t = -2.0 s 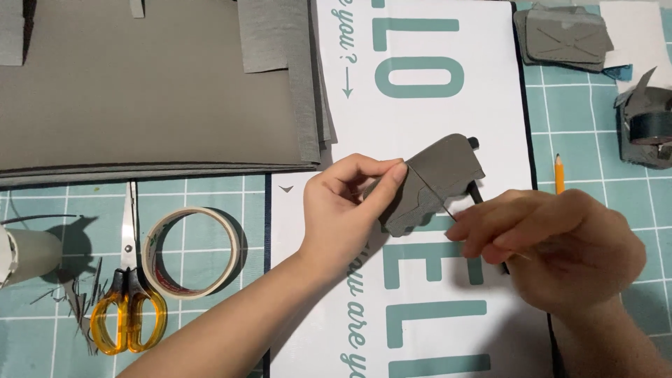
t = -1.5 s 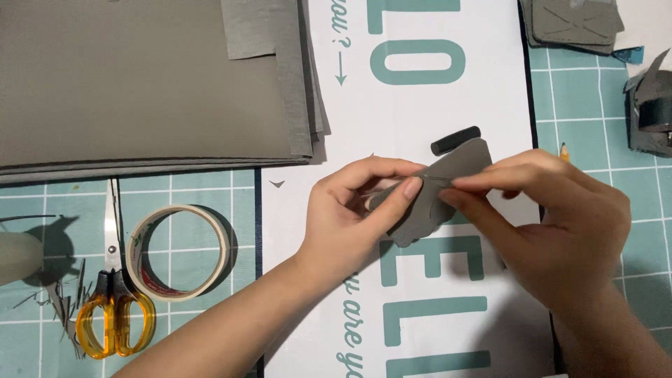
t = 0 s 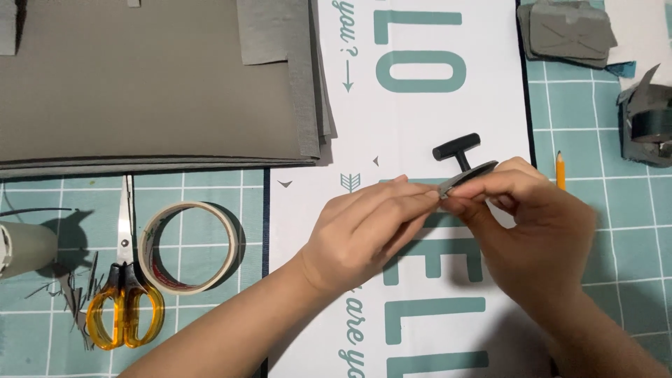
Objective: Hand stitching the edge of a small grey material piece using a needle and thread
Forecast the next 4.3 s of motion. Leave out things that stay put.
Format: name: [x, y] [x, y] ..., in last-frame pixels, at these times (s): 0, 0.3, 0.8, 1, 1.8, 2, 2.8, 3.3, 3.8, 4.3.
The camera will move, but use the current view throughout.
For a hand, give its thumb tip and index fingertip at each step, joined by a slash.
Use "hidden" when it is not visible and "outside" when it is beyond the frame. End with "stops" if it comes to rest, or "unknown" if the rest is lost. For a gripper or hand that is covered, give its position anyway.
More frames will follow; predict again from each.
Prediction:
small grey scalloped material piece: [446, 189] [426, 171] [440, 169] [449, 172] [443, 168] [442, 167] [446, 178] [417, 164] [422, 175] [434, 190]
sewing needle with thread: [442, 196] [431, 178] [433, 182] [433, 182] [436, 182] [434, 179] [429, 166] [409, 142] [415, 152] [433, 163]
left hand: [432, 206]/[431, 197] [408, 185]/[404, 181] [411, 193]/[423, 182] [414, 199]/[431, 193] [410, 188]/[424, 186] [398, 189]/[426, 190] [423, 197]/[428, 194] [399, 167]/[404, 167] [406, 175]/[411, 172] [416, 186]/[420, 186]
right hand: [447, 193]/[460, 196] [439, 196]/[445, 187] [445, 192]/[445, 195] [446, 192]/[451, 194] [446, 195]/[444, 202] [442, 194]/[445, 199] [446, 193]/[447, 203] [413, 263]/[456, 279] [423, 316]/[441, 295] [440, 278]/[468, 277]

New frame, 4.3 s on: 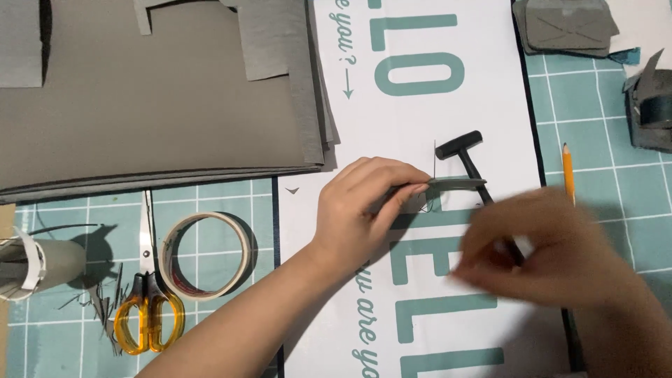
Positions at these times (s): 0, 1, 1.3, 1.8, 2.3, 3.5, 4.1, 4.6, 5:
small grey scalloped material piece: [437, 187] [460, 218] [465, 221] [464, 239] [461, 235] [444, 203] [467, 217] [485, 238] [449, 222]
sewing needle with thread: [435, 161] hidden hidden [528, 129] [548, 133] hidden [505, 129] [491, 144] [480, 156]
left hand: [419, 184]/[423, 184] [442, 214]/[444, 216] [422, 216]/[448, 232] [452, 216]/[452, 212] [446, 211]/[446, 207] [398, 158]/[438, 176] [449, 238]/[447, 230] [474, 263]/[446, 290] [434, 195]/[435, 192]
right hand: [448, 272]/[477, 270] [460, 188]/[466, 197] [458, 195]/[462, 202] [514, 123]/[518, 143] [521, 127]/[544, 134] [463, 164]/[464, 175] [504, 147]/[475, 144] [534, 165]/[515, 153] [493, 163]/[487, 156]

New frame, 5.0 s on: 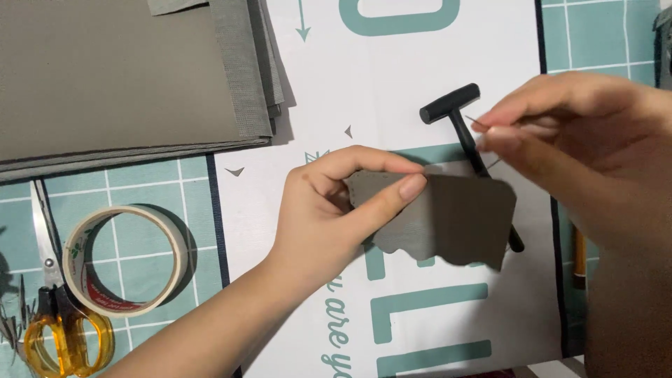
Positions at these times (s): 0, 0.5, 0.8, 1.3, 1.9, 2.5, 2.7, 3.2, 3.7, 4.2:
small grey scalloped material piece: [436, 217] [410, 190] [408, 195] [409, 196] [428, 157] [438, 164] [438, 154] [399, 176] [394, 175] [404, 194]
sewing needle with thread: [479, 123] [441, 162] [436, 168] [436, 166] [423, 162] [422, 167] [418, 159] [413, 150] [400, 148] [410, 151]
left hand: [416, 181]/[417, 175] [401, 160]/[403, 152] [399, 161]/[399, 156] [399, 162]/[398, 157] [403, 191]/[394, 186] [417, 211]/[418, 198] [406, 200]/[408, 189] [391, 164]/[384, 153] [397, 171]/[391, 166] [396, 163]/[390, 158]
right hand: [496, 134]/[488, 124] [449, 157]/[467, 154] [445, 176]/[470, 178] [451, 173]/[468, 177] [436, 165]/[456, 181] [435, 162]/[451, 182] [432, 159]/[449, 162] [432, 145]/[435, 156] [425, 152]/[441, 159] [446, 151]/[460, 169]

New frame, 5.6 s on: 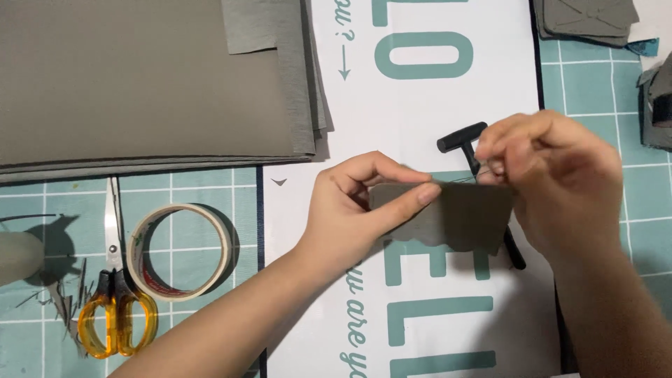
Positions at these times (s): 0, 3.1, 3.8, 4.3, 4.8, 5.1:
small grey scalloped material piece: [443, 215] [461, 226] [455, 260] [432, 226] [440, 231] [431, 211]
sewing needle with thread: hidden [482, 262] hidden hidden hidden [468, 144]
left hand: [431, 193]/[424, 186] [440, 243]/[455, 255] [450, 221]/[445, 212] [426, 180]/[423, 182] [441, 191]/[432, 192] [430, 172]/[419, 181]
right hand: [507, 145]/[502, 168] [503, 234]/[517, 224] [468, 223]/[493, 218] [458, 184]/[446, 185] [446, 195]/[443, 192] [483, 157]/[470, 139]

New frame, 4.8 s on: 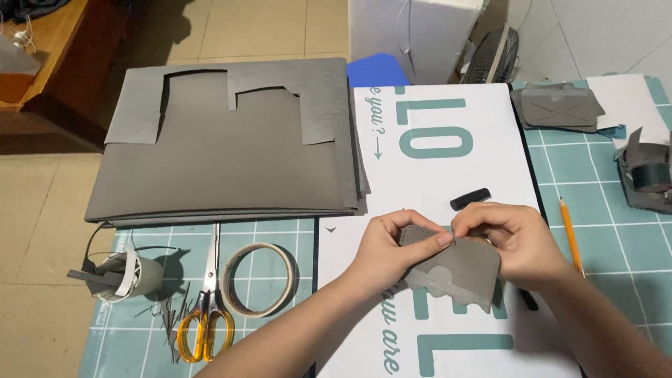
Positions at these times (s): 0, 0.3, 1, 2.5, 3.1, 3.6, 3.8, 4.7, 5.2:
small grey scalloped material piece: [452, 266] [445, 252] [450, 260] [454, 268] [446, 262] [448, 255] [450, 257] [449, 243] [444, 231]
sewing needle with thread: hidden [466, 203] [448, 223] hidden hidden [445, 225] [450, 227] [459, 222] [464, 220]
left hand: [449, 235]/[443, 237] [441, 223]/[434, 230] [443, 229]/[440, 234] [451, 244]/[446, 244] [444, 238]/[440, 240] [440, 231]/[437, 235] [445, 233]/[440, 237] [446, 225]/[446, 224] [438, 217]/[443, 207]
right hand: [459, 244]/[456, 241] [478, 213]/[467, 200] [462, 225]/[459, 238] [472, 227]/[466, 251] [449, 246]/[460, 246] [455, 227]/[458, 232] [459, 218]/[463, 235] [550, 225]/[520, 222] [478, 221]/[485, 221]

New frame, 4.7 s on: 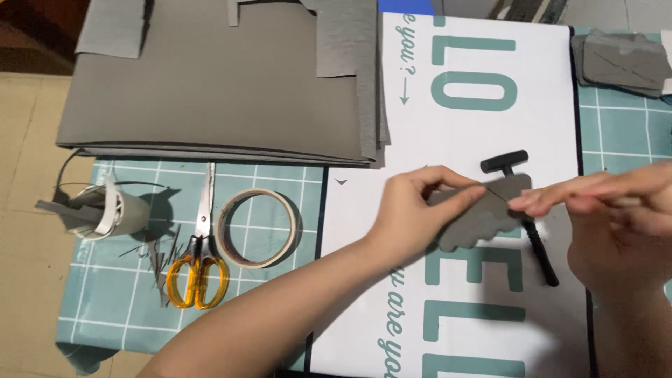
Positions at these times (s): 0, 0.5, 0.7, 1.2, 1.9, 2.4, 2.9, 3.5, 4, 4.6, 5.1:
small grey scalloped material piece: [480, 212] [478, 198] [477, 197] [481, 200] [480, 196] [481, 198] [481, 198] [485, 196] [476, 183] [503, 211] [511, 258]
sewing needle with thread: [494, 189] [502, 187] [504, 184] [514, 202] [507, 180] [501, 178] [492, 183] [489, 189] [481, 175] [499, 198] hidden
left hand: [481, 191]/[479, 190] [474, 181]/[480, 170] [473, 180]/[479, 173] [477, 185]/[474, 184] [473, 181]/[474, 177] [474, 183]/[469, 179] [474, 183]/[468, 179] [476, 197]/[479, 190] [465, 181]/[469, 177] [483, 199]/[493, 206] [500, 240]/[506, 238]
right hand: [614, 203]/[574, 196] [519, 190]/[528, 191] [528, 185]/[523, 178] [510, 198]/[535, 198] [520, 184]/[529, 183] [517, 182]/[522, 191] [510, 188]/[514, 193] [500, 193]/[505, 202] [503, 198]/[508, 196] [502, 207]/[503, 198] [546, 173]/[550, 171]

